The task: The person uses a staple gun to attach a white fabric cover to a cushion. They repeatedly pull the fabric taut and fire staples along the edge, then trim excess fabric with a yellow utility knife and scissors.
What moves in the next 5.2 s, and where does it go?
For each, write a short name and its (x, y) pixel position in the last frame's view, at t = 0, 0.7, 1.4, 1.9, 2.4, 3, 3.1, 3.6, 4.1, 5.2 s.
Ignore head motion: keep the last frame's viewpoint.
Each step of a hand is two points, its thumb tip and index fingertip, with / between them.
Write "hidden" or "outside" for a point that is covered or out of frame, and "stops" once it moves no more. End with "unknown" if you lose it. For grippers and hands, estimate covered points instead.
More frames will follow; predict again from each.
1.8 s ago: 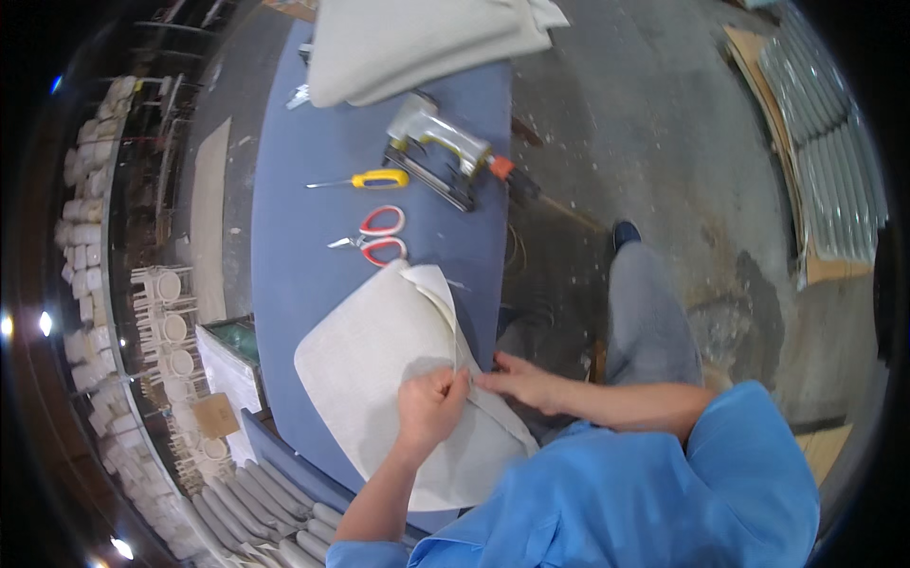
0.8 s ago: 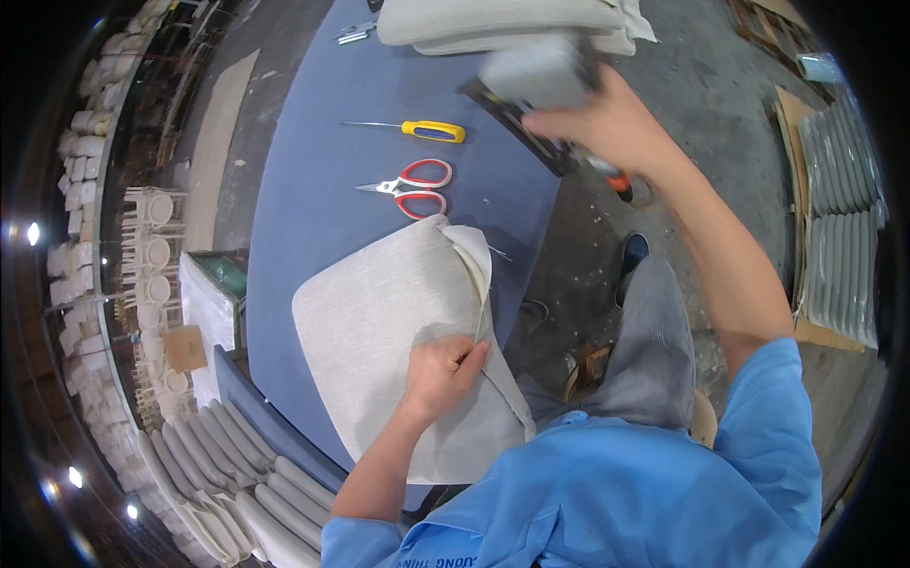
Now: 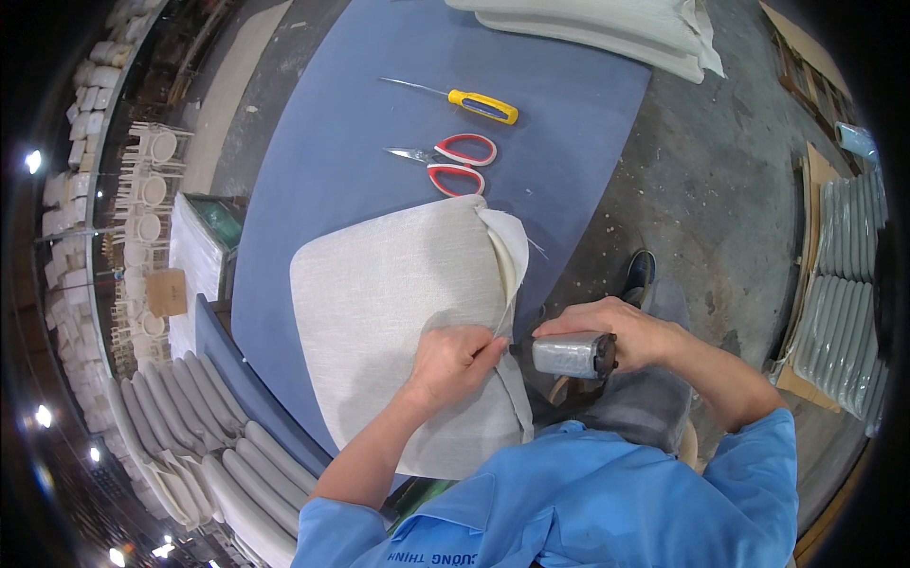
silver pneumatic staple gun: (572, 355) (564, 359) (557, 358) (595, 283) (605, 266) (604, 274) (601, 275) (592, 322) (557, 358) (558, 396)
white fabric-covered seat cushion: (407, 334) (408, 332) (407, 331) (424, 331) (439, 332) (412, 337) (410, 338) (419, 330) (408, 324) (405, 348)
left hand: (504, 341)/(481, 358) (505, 339)/(483, 357) (507, 339)/(485, 355) (516, 352)/(488, 369) (562, 362)/(512, 374) (507, 343)/(483, 358) (510, 348)/(482, 368) (508, 353)/(481, 377) (483, 346)/(463, 377) (490, 379)/(470, 406)
right hand: (577, 374)/(538, 332) (572, 371)/(532, 333) (573, 370)/(529, 333) (580, 321)/(573, 262) (586, 283)/(584, 257) (587, 290)/(583, 265) (586, 292)/(580, 269) (578, 350)/(566, 300) (565, 371)/(533, 332) (562, 408)/(532, 372)

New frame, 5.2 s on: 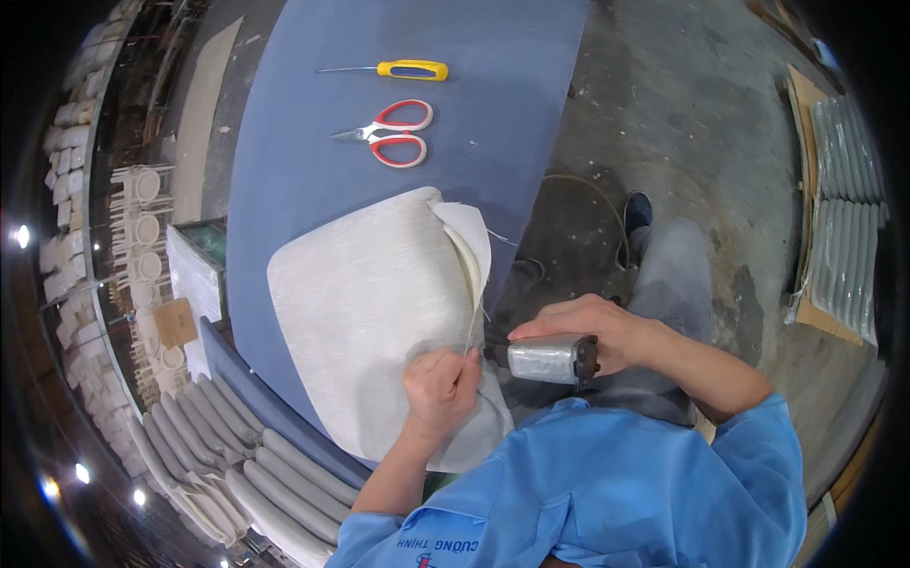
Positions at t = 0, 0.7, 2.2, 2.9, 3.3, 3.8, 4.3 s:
silver pneumatic staple gun: (550, 359) (536, 368) (615, 245) (592, 143) (611, 235) (613, 272) (575, 308)
white fabric-covered seat cushion: (381, 329) (380, 322) (380, 349) (393, 343) (394, 362) (379, 374) (389, 370)
left hand: (475, 349)/(457, 381) (478, 345)/(460, 375) (459, 345)/(441, 344) (404, 450)/(424, 420) (513, 350)/(459, 321) (446, 275)/(437, 299) (487, 302)/(466, 317)
right hand: (556, 372)/(514, 336) (547, 375)/(505, 339) (584, 254)/(582, 224) (553, 136)/(556, 127) (575, 269)/(578, 220) (586, 305)/(582, 246) (556, 342)/(545, 282)

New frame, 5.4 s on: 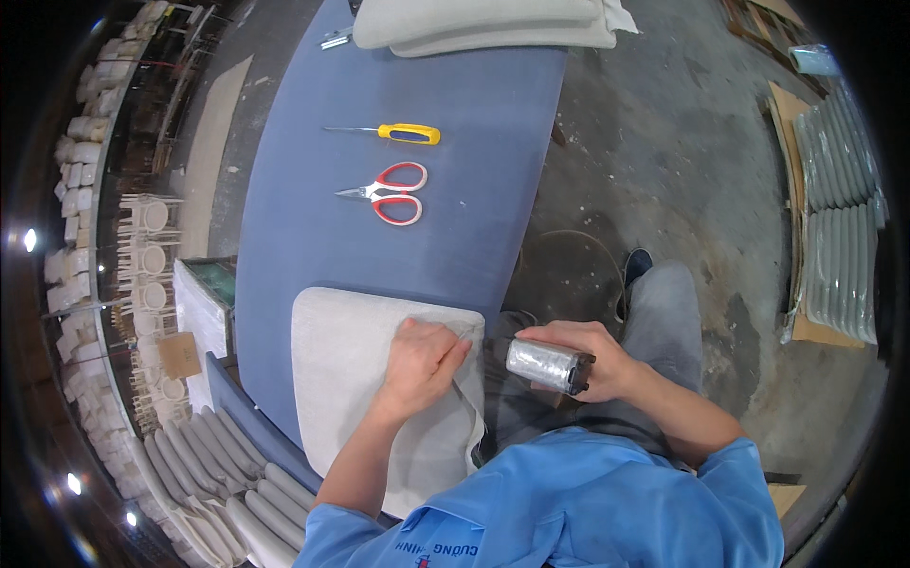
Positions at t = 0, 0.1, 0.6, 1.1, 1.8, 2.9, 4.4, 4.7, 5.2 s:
silver pneumatic staple gun: (547, 366) (546, 366) (539, 367) (536, 367) (520, 365) (558, 363) (523, 366) (517, 365) (568, 358)
white fabric-covered seat cushion: (384, 390) (383, 387) (381, 376) (379, 372) (377, 369) (383, 380) (376, 374) (375, 376) (380, 386)
left hand: (466, 343)/(448, 360) (466, 343)/(449, 359) (467, 344)/(447, 357) (471, 345)/(452, 356) (473, 345)/(455, 356) (484, 367)/(450, 361) (461, 345)/(444, 363) (466, 344)/(448, 364) (486, 373)/(455, 384)
right hand: (537, 387)/(518, 334) (541, 386)/(517, 334) (546, 388)/(512, 330) (542, 389)/(507, 329) (518, 379)/(502, 331) (560, 384)/(530, 324) (525, 385)/(497, 331) (520, 381)/(497, 334) (565, 380)/(539, 320)

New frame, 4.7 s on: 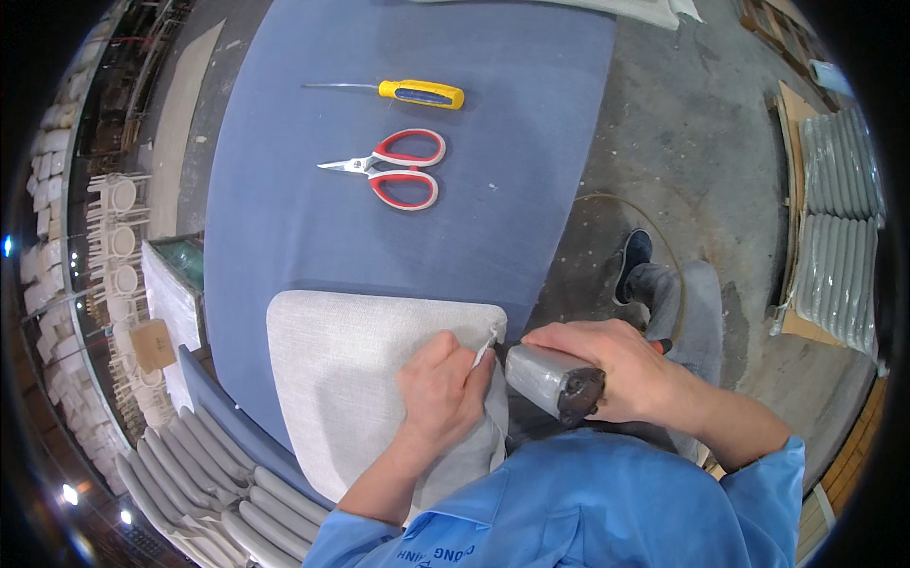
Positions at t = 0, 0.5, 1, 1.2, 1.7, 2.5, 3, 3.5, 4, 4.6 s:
silver pneumatic staple gun: (552, 382) (612, 377) (569, 383) (564, 386) (555, 392) (537, 391) (591, 391) (563, 392) (560, 394) (541, 396)
left hand: (486, 353)/(467, 376) (510, 384)/(476, 399) (478, 360)/(455, 384) (480, 359)/(456, 386) (484, 360)/(461, 385) (481, 356)/(463, 378) (485, 370)/(461, 392) (477, 369)/(456, 395) (478, 368)/(458, 392) (486, 369)/(465, 391)
right hand: (554, 397)/(530, 346) (605, 398)/(585, 336) (580, 401)/(542, 346) (575, 401)/(536, 346) (561, 412)/(527, 350) (554, 400)/(526, 346) (592, 404)/(570, 350) (569, 409)/(532, 352) (573, 411)/(526, 352) (550, 414)/(520, 356)

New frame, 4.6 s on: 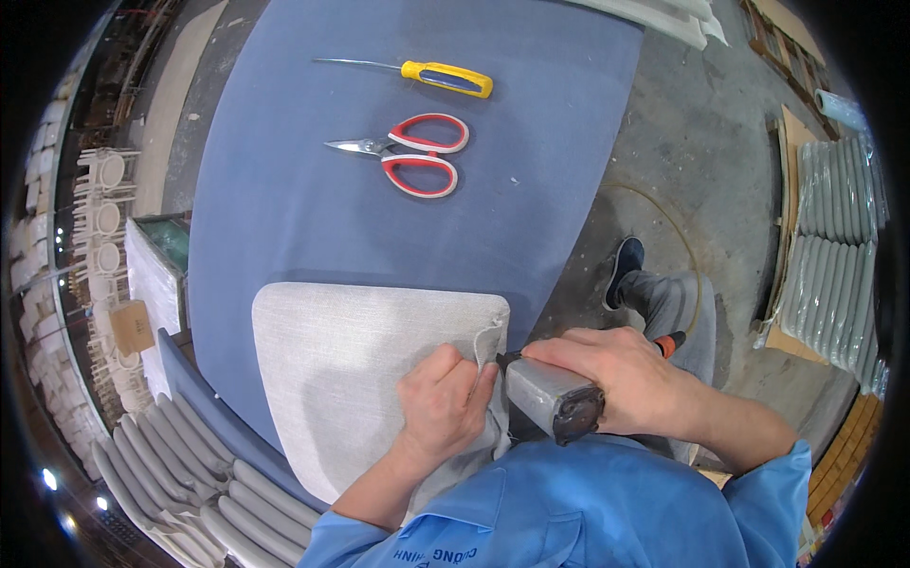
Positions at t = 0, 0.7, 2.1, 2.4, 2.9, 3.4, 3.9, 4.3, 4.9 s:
silver pneumatic staple gun: (552, 398) (613, 394) (561, 402) (551, 395) (601, 392) (567, 405) (563, 407) (551, 409) (595, 392)
left hand: (492, 368)/(470, 390) (504, 390)/(470, 408) (485, 373)/(465, 396) (491, 373)/(471, 393) (510, 397)/(471, 411) (481, 380)/(463, 404) (482, 376)/(464, 403) (483, 376)/(468, 402) (497, 395)/(472, 415)
right hand: (560, 416)/(533, 356) (606, 409)/(593, 349) (575, 419)/(531, 358) (559, 410)/(529, 359) (596, 407)/(578, 350) (574, 423)/(539, 367) (573, 425)/(534, 365) (555, 428)/(525, 367) (582, 417)/(569, 355)

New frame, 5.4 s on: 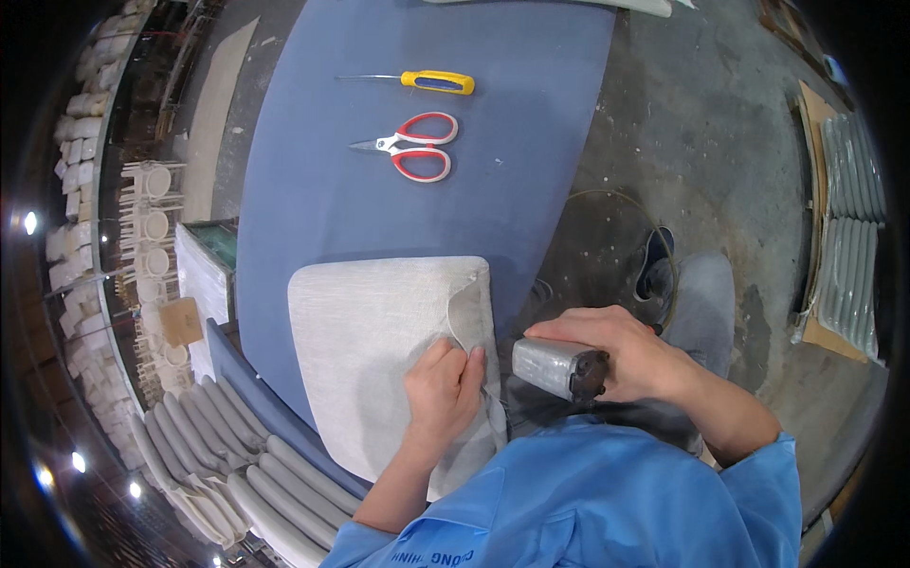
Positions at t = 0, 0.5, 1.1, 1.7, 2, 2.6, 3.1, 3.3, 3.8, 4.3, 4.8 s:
silver pneumatic staple gun: (559, 369) (550, 371) (541, 371) (572, 356) (575, 377) (550, 376) (549, 377) (546, 377) (536, 373) (587, 363) (555, 373)
left hand: (479, 350)/(463, 377) (478, 352)/(463, 379) (482, 353)/(468, 377) (496, 361)/(472, 381) (493, 358)/(473, 380) (480, 364)/(467, 389) (481, 363)/(470, 387) (482, 364)/(469, 388) (489, 363)/(475, 386) (502, 368)/(474, 389) (472, 359)/(462, 384)
right hand: (567, 382)/(531, 334) (567, 383)/(518, 331) (553, 386)/(512, 332) (571, 377)/(537, 321) (581, 391)/(547, 338) (559, 391)/(517, 338) (557, 391)/(518, 336) (554, 392)/(515, 336) (545, 389)/(510, 339) (578, 382)/(555, 324) (561, 386)/(524, 341)

